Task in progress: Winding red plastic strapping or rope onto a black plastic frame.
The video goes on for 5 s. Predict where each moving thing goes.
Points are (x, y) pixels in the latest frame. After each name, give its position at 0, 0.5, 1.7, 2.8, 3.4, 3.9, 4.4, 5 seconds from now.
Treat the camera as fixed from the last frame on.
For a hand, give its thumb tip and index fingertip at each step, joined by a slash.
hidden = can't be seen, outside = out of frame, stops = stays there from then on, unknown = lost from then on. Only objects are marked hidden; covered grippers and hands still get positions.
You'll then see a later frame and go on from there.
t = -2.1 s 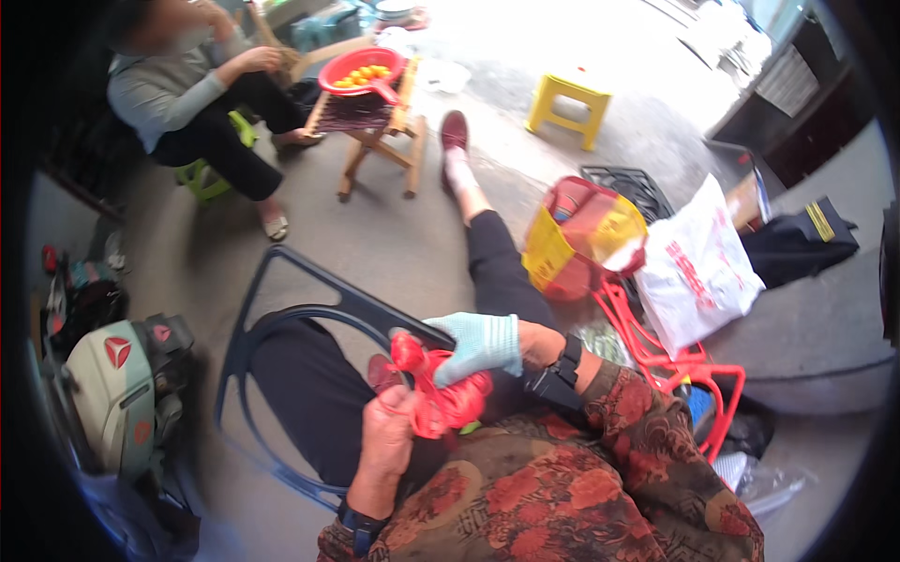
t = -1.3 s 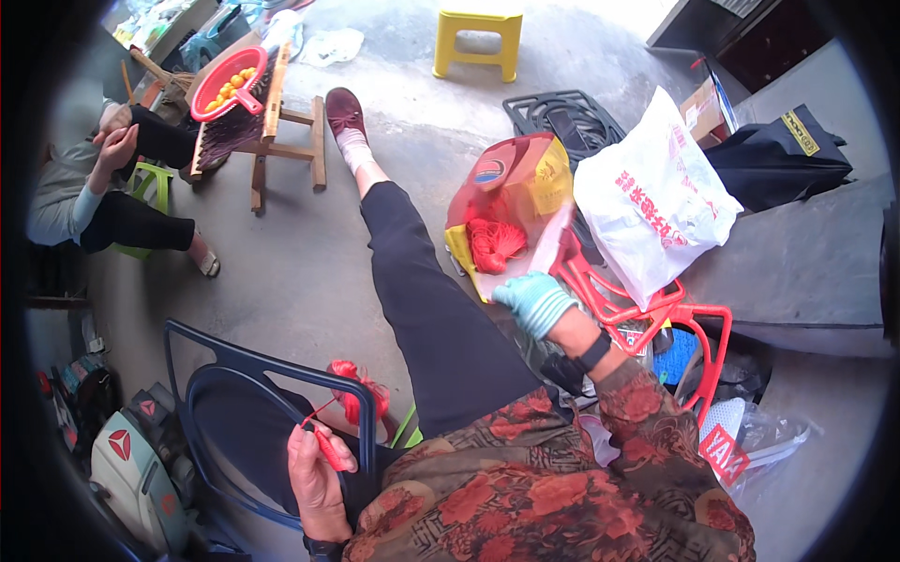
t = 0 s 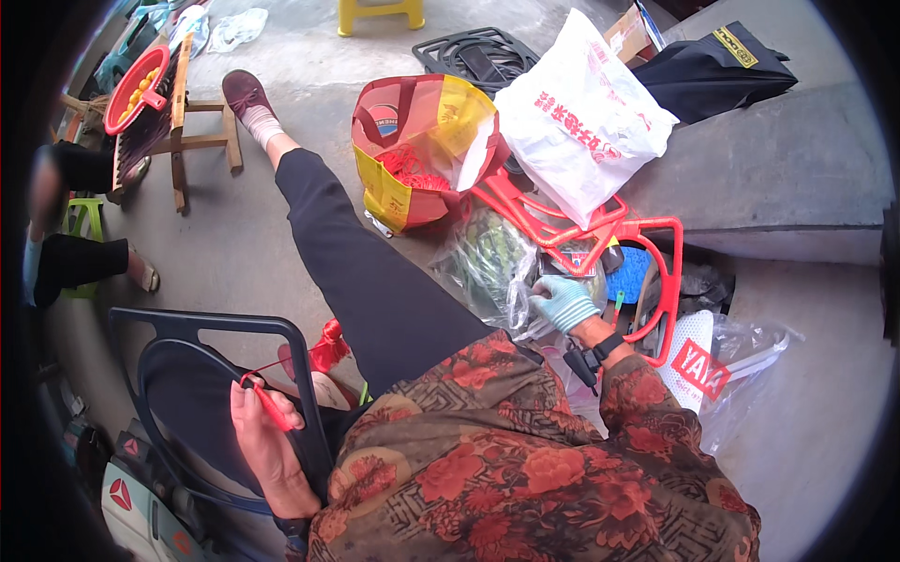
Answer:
bundle of red plastic cord: (328, 347) (295, 290) (298, 311) (302, 326) (317, 307) (317, 328) hidden hidden
red keypad mobile phone: (561, 263) (561, 263) (552, 273) (558, 282) (559, 290) stops
right hand: (535, 299)/(540, 293) (590, 284)/(611, 261) (560, 285)/(578, 239) (556, 302)/(570, 290) (580, 296)/(572, 289) stops

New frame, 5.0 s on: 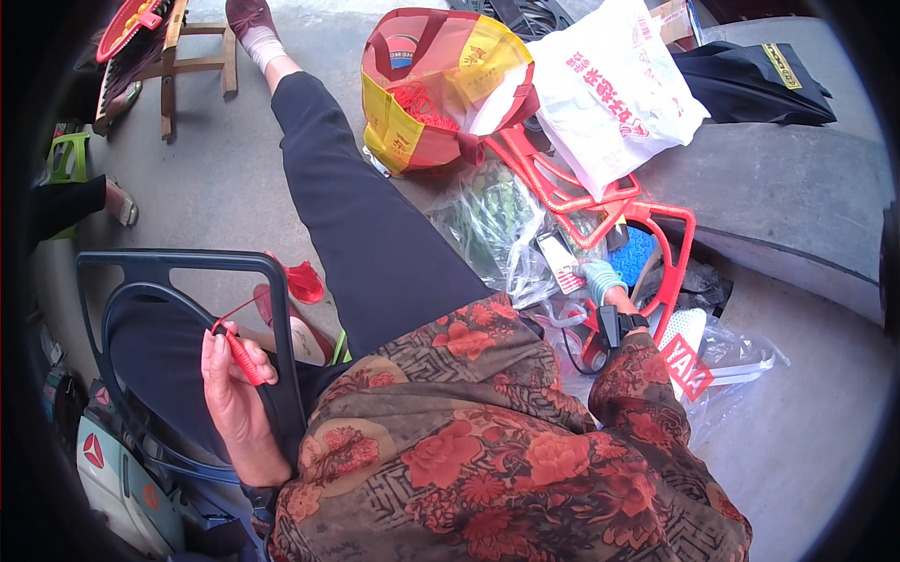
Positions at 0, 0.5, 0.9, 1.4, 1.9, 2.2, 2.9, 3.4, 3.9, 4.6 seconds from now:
bundle of red plastic cord: hidden (298, 243) (289, 254) (303, 259) (287, 253) (305, 279) (290, 236) (303, 264) (286, 243) (302, 263)
red keypad mobile phone: (560, 263) (558, 263) (558, 263) (559, 262) (560, 263) (558, 263) (543, 256) (546, 247) (539, 245) (557, 258)
right hand: (574, 272)/(570, 263) (570, 275)/(567, 265) (571, 274)/(566, 265) (568, 271)/(564, 265) (569, 272)/(567, 264) (567, 273)/(565, 265) (557, 273)/(557, 256) (556, 261)/(556, 247) (538, 260)/(542, 240) (551, 274)/(570, 251)

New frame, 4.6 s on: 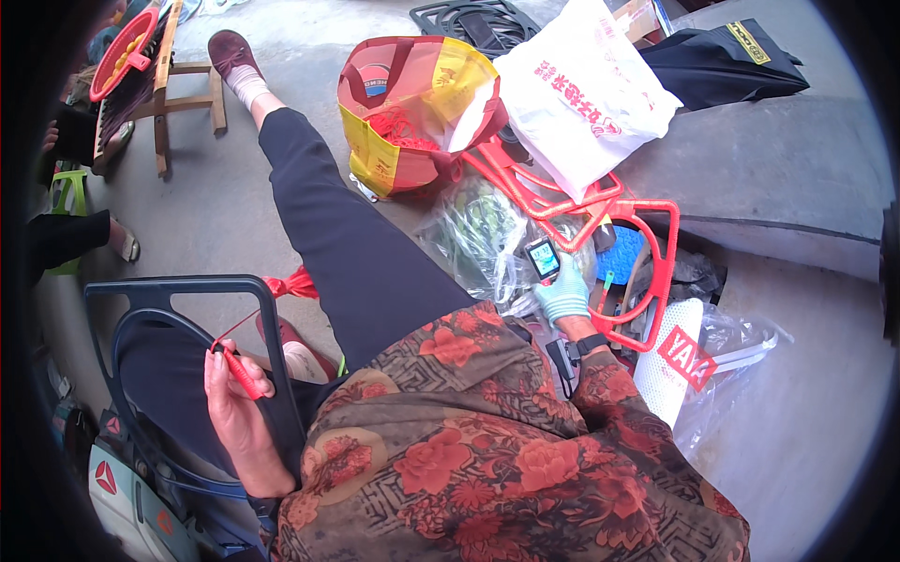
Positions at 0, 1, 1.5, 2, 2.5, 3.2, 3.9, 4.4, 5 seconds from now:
black plastic frame with round opening: (191, 389) (198, 379) (187, 416) (195, 425) (203, 410) (208, 407) (193, 429) (159, 503) (171, 449)
bundle of red plastic cord: (297, 285) (277, 298) (281, 320) (262, 287) (245, 248) (255, 449) (232, 347) (310, 383) (256, 306)
left hand: (217, 356)/(228, 341) (212, 362)/(235, 353) (232, 399)/(248, 390) (243, 396)/(261, 380) (269, 379)/(291, 371) (228, 394)/(281, 373) (238, 404)/(257, 394) (146, 498)/(159, 511) (169, 421)/(180, 410)
right hand: (541, 281)/(558, 256) (565, 261)/(577, 239) (282, 295)/(291, 269) (285, 346)/(287, 332) (242, 270)/(240, 240) (212, 341)/(210, 375) (248, 365)/(224, 328) (281, 395)/(271, 364) (229, 295)/(238, 252)

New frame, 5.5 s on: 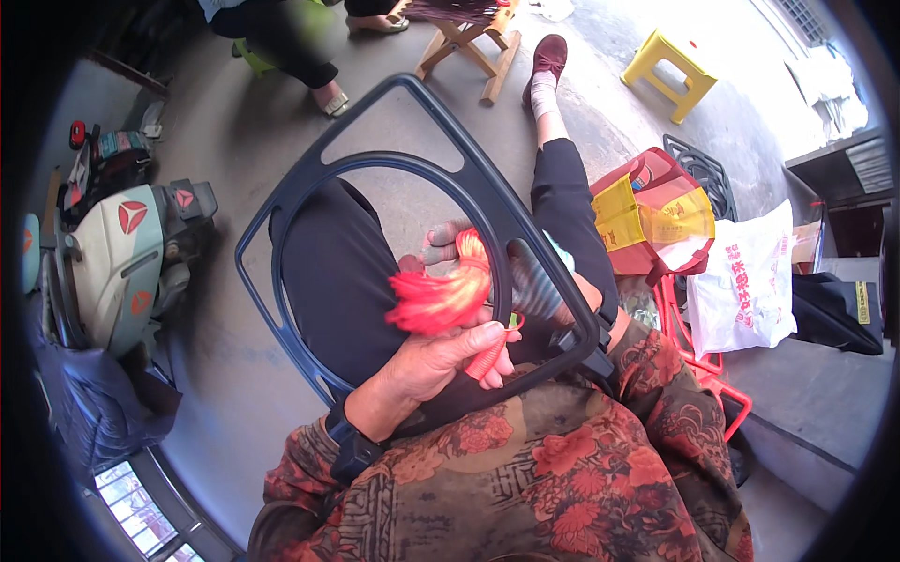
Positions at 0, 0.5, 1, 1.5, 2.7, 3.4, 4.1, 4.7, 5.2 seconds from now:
black plastic frame with round opening: (394, 267) (397, 263) (368, 269) (382, 275) (368, 270) (388, 269) (392, 267) (362, 268) (372, 271)
bundle of red plastic cord: (443, 291) (518, 337) (513, 298) (551, 243) (623, 278) (539, 313) (508, 279) (690, 284) (572, 238)
left hand: (495, 325)/(509, 334) (484, 335)/(495, 323) (470, 308)/(479, 322) (450, 291)/(469, 302) (464, 295)/(480, 304) (495, 318)/(504, 322) (491, 311)/(499, 321) (444, 284)/(464, 282) (480, 320)/(483, 326)
right hand: (489, 208)/(449, 216) (556, 212)/(438, 228) (515, 292)/(500, 255) (567, 217)/(547, 221) (656, 241)/(643, 230) (557, 238)/(479, 251) (535, 232)/(496, 240) (709, 266)/(693, 253) (572, 237)/(583, 219)

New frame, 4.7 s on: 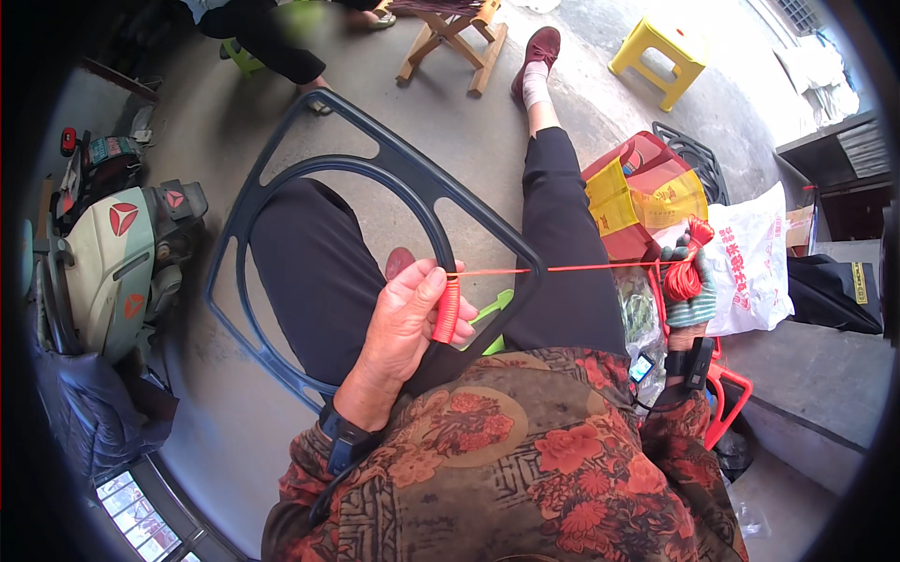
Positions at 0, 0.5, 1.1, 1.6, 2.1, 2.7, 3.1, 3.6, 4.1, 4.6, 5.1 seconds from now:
black plastic frame with round opening: (352, 260) (362, 263) (374, 258) (365, 266) (352, 272) (349, 269) (383, 258) (369, 262) (366, 263) (362, 245) (381, 251)
bundle of red plastic cord: (685, 267) (564, 223) (536, 290) (504, 289) (550, 326) (631, 282) (437, 278) (529, 308) (593, 265) (625, 293) (426, 279)
left hand: (436, 272)/(457, 271) (474, 309)/(477, 316) (494, 315)/(503, 316) (479, 309)/(491, 310) (458, 300)/(470, 302) (450, 294)/(460, 298) (489, 315)/(505, 318) (483, 309)/(495, 313) (478, 301)/(488, 304) (437, 286)/(447, 293) (486, 324)/(492, 329)
right hand: (703, 248)/(686, 236) (564, 222)/(575, 204) (551, 220)/(463, 238) (512, 289)/(513, 259) (529, 295)/(516, 289) (639, 238)/(630, 236) (500, 236)/(478, 221) (504, 291)/(482, 261) (646, 229)/(623, 235) (647, 248)/(627, 246) (490, 216)/(460, 217)

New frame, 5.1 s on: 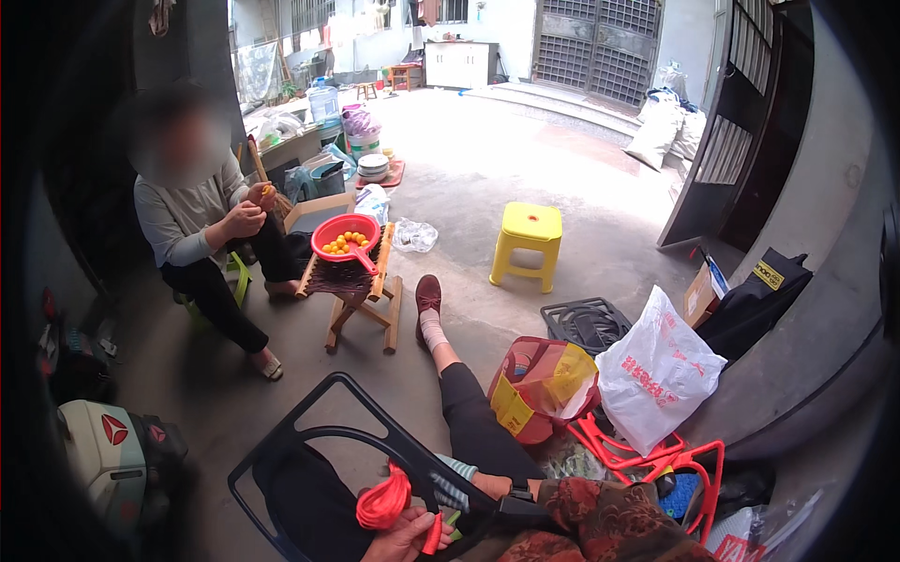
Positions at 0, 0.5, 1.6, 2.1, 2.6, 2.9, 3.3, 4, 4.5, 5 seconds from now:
bundle of red plastic cord: (384, 500) (454, 495) (546, 484) (588, 430) (384, 500) (455, 504) (473, 503) (622, 422) (456, 432) (462, 501)
left hand: (430, 518)/(438, 520) (427, 506)/(432, 510) (422, 503)/(435, 500) (414, 499)/(432, 502) (437, 517)/(451, 524) (440, 518)/(446, 517) (418, 501)/(429, 506) (393, 496)/(405, 500) (428, 507)/(432, 511) (428, 505)/(437, 509)
right hand: (414, 449)/(396, 455) (433, 490)/(410, 476) (542, 444)/(525, 467) (593, 401)/(581, 409) (419, 447)/(415, 441) (430, 487)/(397, 469) (462, 485)/(455, 477) (626, 391)/(604, 399) (457, 433)/(458, 418) (430, 482)/(407, 476)

